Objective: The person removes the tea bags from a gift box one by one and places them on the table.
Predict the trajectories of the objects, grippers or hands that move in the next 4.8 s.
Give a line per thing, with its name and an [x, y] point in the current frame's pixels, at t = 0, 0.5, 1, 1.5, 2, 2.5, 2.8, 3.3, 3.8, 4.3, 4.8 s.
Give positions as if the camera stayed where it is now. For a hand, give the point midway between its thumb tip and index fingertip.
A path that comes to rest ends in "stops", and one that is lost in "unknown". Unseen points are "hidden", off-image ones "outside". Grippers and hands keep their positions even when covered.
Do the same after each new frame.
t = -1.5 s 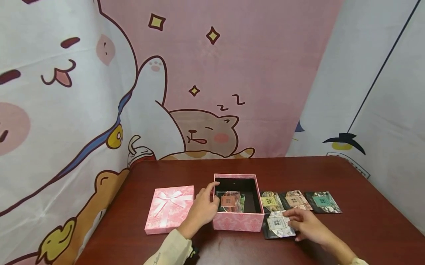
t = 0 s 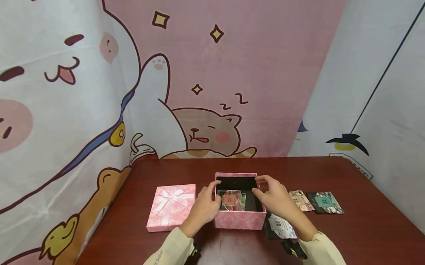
tea bag with orange-red label: [230, 199] [230, 199] [228, 200] [228, 199] [228, 198] [227, 195] [228, 193] [235, 188] [253, 186] [280, 192] [300, 204]
right hand: [259, 186] [241, 190] [234, 200] [235, 195] [239, 191] [236, 191] [237, 193] [245, 187] [270, 184] [299, 190] [321, 203]

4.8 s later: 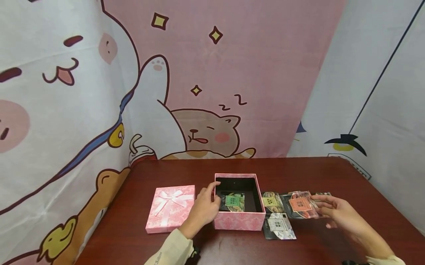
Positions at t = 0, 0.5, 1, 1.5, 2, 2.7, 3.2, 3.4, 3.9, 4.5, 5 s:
tea bag with orange-red label: [299, 205] [308, 220] [309, 225] [312, 228] stops
right hand: [320, 204] [326, 215] [325, 221] [330, 223] unknown

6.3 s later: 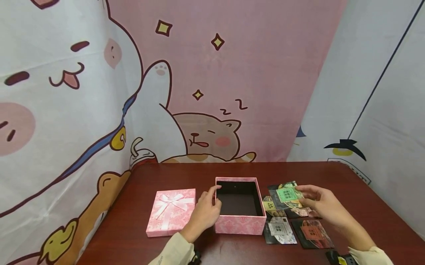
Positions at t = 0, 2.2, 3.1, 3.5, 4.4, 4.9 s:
tea bag with light green label: [287, 195] [349, 237] stops
right hand: [303, 194] [370, 225] [285, 189] [250, 194] [238, 204] [233, 208]

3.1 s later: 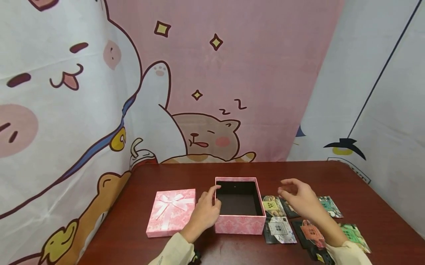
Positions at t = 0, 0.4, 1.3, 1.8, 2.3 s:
right hand: [284, 189] [250, 194] [238, 204] [233, 208] unknown

